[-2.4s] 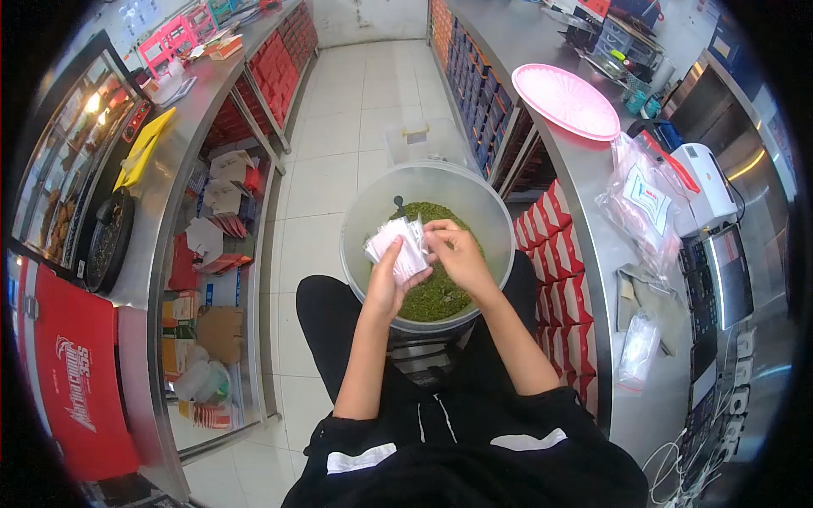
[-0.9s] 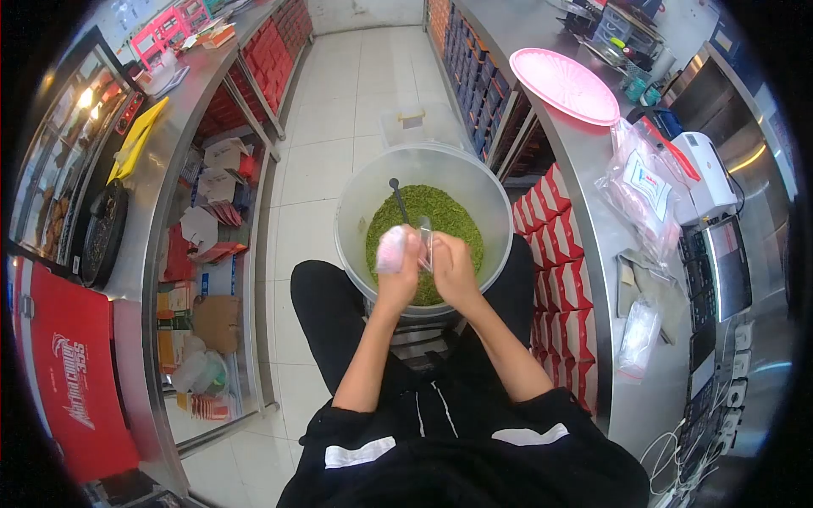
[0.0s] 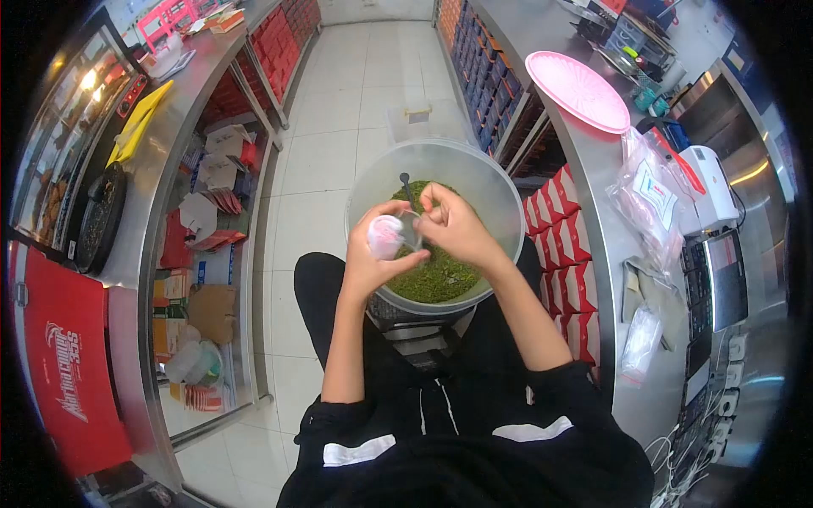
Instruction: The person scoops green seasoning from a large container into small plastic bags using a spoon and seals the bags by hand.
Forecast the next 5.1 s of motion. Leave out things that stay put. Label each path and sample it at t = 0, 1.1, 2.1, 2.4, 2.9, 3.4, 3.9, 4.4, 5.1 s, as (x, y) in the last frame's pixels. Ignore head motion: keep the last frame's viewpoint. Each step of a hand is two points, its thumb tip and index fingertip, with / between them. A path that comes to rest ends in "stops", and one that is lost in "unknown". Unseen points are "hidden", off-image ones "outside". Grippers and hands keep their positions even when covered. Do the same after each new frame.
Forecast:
stack of small plastic zip bags: (385, 236) (298, 258) (402, 208) (396, 210) (386, 213) (396, 218) (358, 220) (398, 225) (404, 220)
black long-handled spoon: (408, 193) (409, 283) (475, 204) (477, 223) (476, 251) stops
small clear zip bag: (410, 231) (329, 239) (425, 219) (422, 212) (425, 230) (435, 233) (412, 229) (446, 122) hidden
left hand: (424, 260)/(404, 204) (343, 250)/(311, 213) (442, 217)/(412, 189) (436, 218)/(406, 194) (413, 214)/(411, 212) (426, 216)/(422, 217) (388, 208)/(387, 208) (399, 211)/(413, 195) (425, 226)/(422, 214)
right hand: (420, 223)/(433, 212) (433, 280)/(433, 281) (486, 237)/(471, 207) (478, 229)/(470, 212) (442, 223)/(443, 222) (443, 228)/(448, 232) (456, 250)/(463, 253) (447, 134)/(460, 129) (441, 218)/(439, 215)

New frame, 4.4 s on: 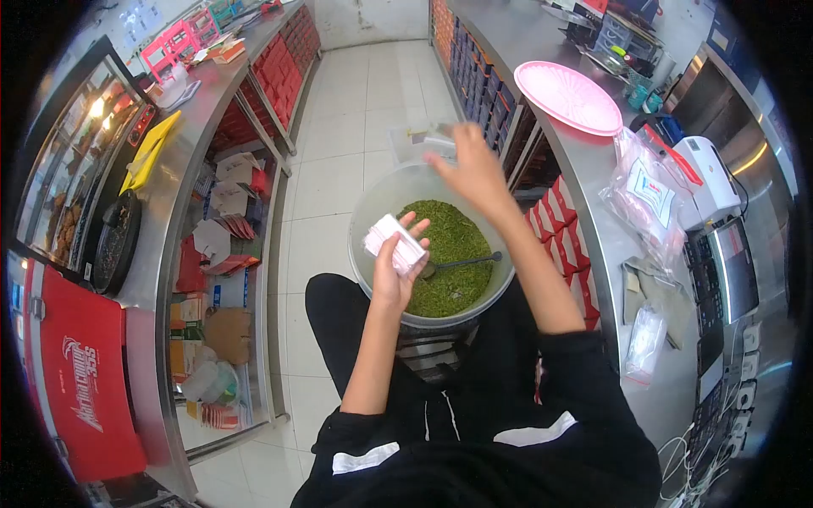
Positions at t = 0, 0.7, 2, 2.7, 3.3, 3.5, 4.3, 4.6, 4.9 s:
stack of small plastic zip bags: (395, 244) (402, 239) (414, 250) (352, 254) (334, 262) (337, 254) (377, 231) (365, 239) (368, 241)
black long-handled spoon: (460, 263) (460, 263) hidden (438, 269) (410, 296) (418, 283) (452, 215) (430, 293) (445, 237)
small clear zip bag: hidden (422, 231) (436, 254) (388, 250) (369, 253) (370, 246) (403, 235) (390, 241) (392, 239)
left hand: (395, 231)/(409, 215) (421, 244)/(419, 232) (413, 261)/(409, 244) (400, 261)/(373, 222) (381, 263)/(351, 226) (383, 253)/(350, 219) (416, 234)/(387, 215) (404, 241)/(373, 218) (403, 242)/(374, 218)
right hand: (436, 155)/(449, 149) (436, 235)/(434, 232) (447, 250)/(457, 242) (445, 272)/(443, 263) (427, 299)/(429, 302) (435, 282)/(434, 292) (468, 233)/(460, 221) (444, 285)/(439, 285) (471, 237)/(459, 232)

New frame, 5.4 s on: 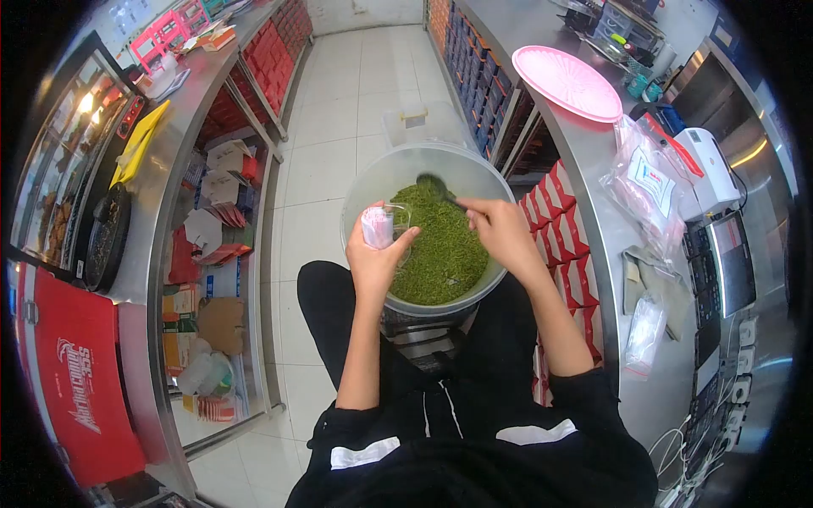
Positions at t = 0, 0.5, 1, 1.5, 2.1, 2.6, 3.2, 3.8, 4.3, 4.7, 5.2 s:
stack of small plastic zip bags: (377, 227) (377, 225) (372, 222) (398, 237) (348, 233) (375, 241) (394, 235) (397, 228) (400, 243) (392, 241) (402, 259)
black long-handled spoon: (453, 201) (468, 222) stops
small clear zip bag: (400, 230) (418, 230) (421, 244) (438, 256) (423, 231) (440, 111) hidden hidden hidden hidden hidden
small clear zip bag: hidden hidden hidden hidden hidden hidden (418, 216) (453, 200) (418, 237) (411, 235) (419, 249)
left hand: (415, 231)/(384, 208) (400, 225)/(365, 198) (402, 210)/(402, 212) (427, 225)/(424, 227) (374, 215)/(368, 203) (375, 228)/(386, 212) (400, 222)/(409, 208) (414, 231)/(411, 226) (421, 234)/(419, 246) (403, 245)/(393, 243) (435, 280)/(413, 220)
right hand: (474, 215)/(460, 205) (437, 219)/(438, 210) (450, 221)/(448, 215) (434, 231)/(442, 231) (443, 206)/(435, 207) (452, 107)/(454, 120) (425, 212)/(429, 209) (446, 224)/(451, 226) (419, 245)/(426, 256) (429, 247)/(438, 248) (421, 244)/(435, 228)

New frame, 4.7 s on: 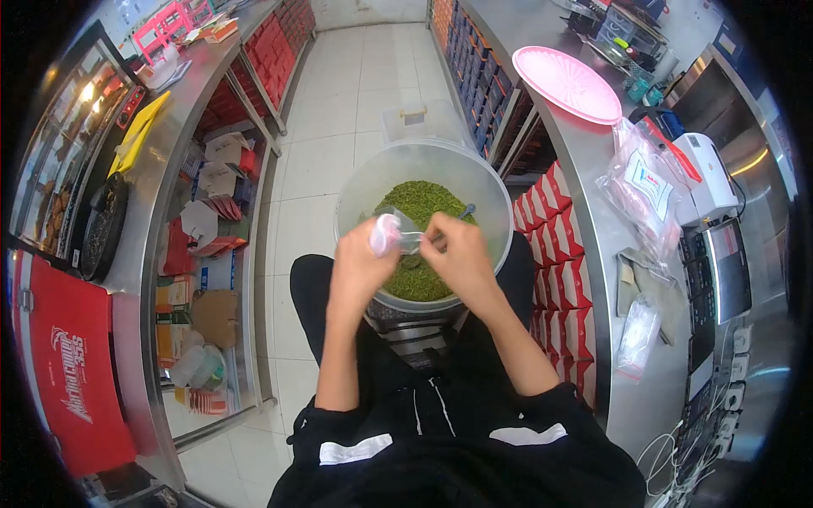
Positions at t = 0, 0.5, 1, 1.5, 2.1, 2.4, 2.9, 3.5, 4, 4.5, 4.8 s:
stack of small plastic zip bags: (385, 235) (393, 253) (284, 275) (294, 273) (311, 233) (353, 219) (384, 205) (381, 213) (378, 220) (353, 219) (376, 228)
black long-handled spoon: (462, 216) (462, 216) (436, 241) (403, 238) (414, 222) (449, 206) (442, 191) (474, 207) stops
small clear zip bag: (404, 230) (411, 244) (311, 257) (325, 259) (342, 219) (379, 215) (408, 221) (413, 232) (422, 230) (409, 223) (436, 123)
left hand: (395, 240)/(386, 237) (427, 276)/(406, 214) (335, 276)/(295, 225) (347, 282)/(312, 227) (362, 235)/(325, 193) (396, 224)/(363, 191) (422, 221)/(397, 198) (405, 215)/(388, 195) (407, 214)/(408, 218) (381, 210)/(382, 212) (386, 212)/(390, 199)
right hand: (421, 242)/(430, 244) (413, 238)/(428, 223) (434, 238)/(433, 235) (423, 251)/(425, 250) (440, 228)/(428, 226) (464, 214)/(453, 210) (474, 227)/(453, 198) (425, 217)/(424, 211) (427, 229)/(438, 231) (438, 241)/(448, 244) (439, 120)/(457, 109)

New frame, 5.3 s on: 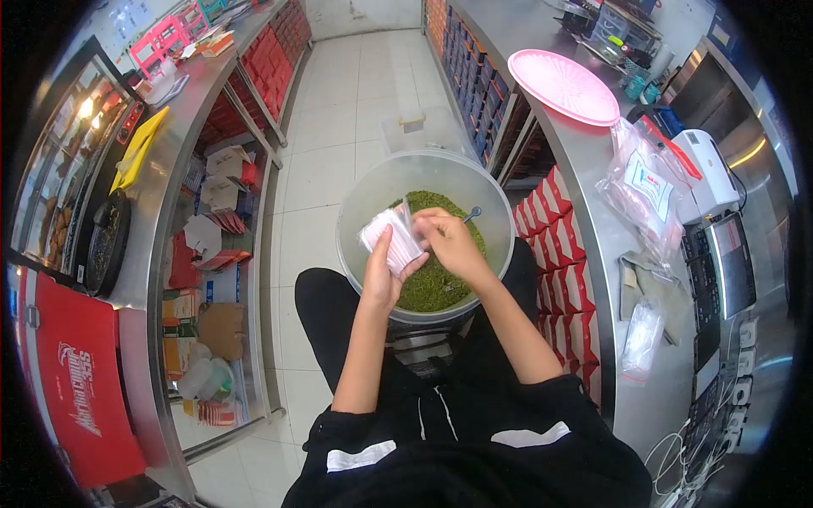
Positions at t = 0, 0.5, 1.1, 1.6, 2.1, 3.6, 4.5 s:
stack of small plastic zip bags: (391, 240) (403, 242) (408, 246) (406, 247) (410, 256) (307, 269) (346, 237)
black long-handled spoon: (465, 220) (465, 220) (465, 220) (465, 220) (465, 220) (389, 241) (438, 226)
small clear zip bag: (410, 224) (427, 225) (424, 250) (419, 245) (429, 253) (341, 254) (370, 232)
left hand: (389, 224)/(407, 218) (412, 247)/(404, 227) (421, 247)/(418, 250) (418, 246)/(412, 246) (435, 270)/(420, 226) (351, 269)/(321, 228) (383, 238)/(348, 207)
right hand: (413, 227)/(415, 229) (443, 234)/(443, 234) (418, 253)/(423, 258) (422, 256)/(434, 261) (429, 247)/(442, 234) (409, 249)/(410, 246) (456, 231)/(437, 227)

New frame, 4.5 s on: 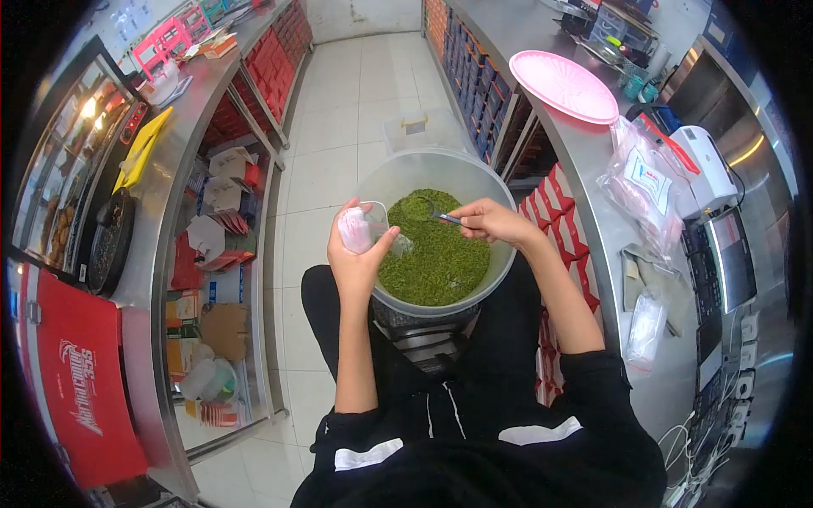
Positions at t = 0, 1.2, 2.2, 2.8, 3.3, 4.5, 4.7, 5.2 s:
stack of small plastic zip bags: (356, 230) (369, 229) (406, 222) (378, 223) (395, 234) (354, 243) (376, 239) (399, 237)
black long-handled spoon: (447, 218) (458, 217) (439, 236) stops
small clear zip bag: (380, 225) (393, 225) (426, 219) (425, 238) (438, 247) (441, 94) (434, 119) hidden
left hand: (393, 231)/(358, 201) (408, 231)/(377, 202) (432, 231)/(403, 199) (405, 213)/(406, 214) (423, 221)/(421, 222) (360, 229)/(370, 214) (374, 223)/(388, 209) (417, 235)/(420, 223)
right hand: (462, 225)/(444, 222) (469, 220)/(454, 216) (437, 218)/(437, 210) (444, 223)/(447, 225) (432, 227)/(440, 228) (452, 80)/(463, 70) (417, 197)/(421, 194) (440, 236)/(441, 229)

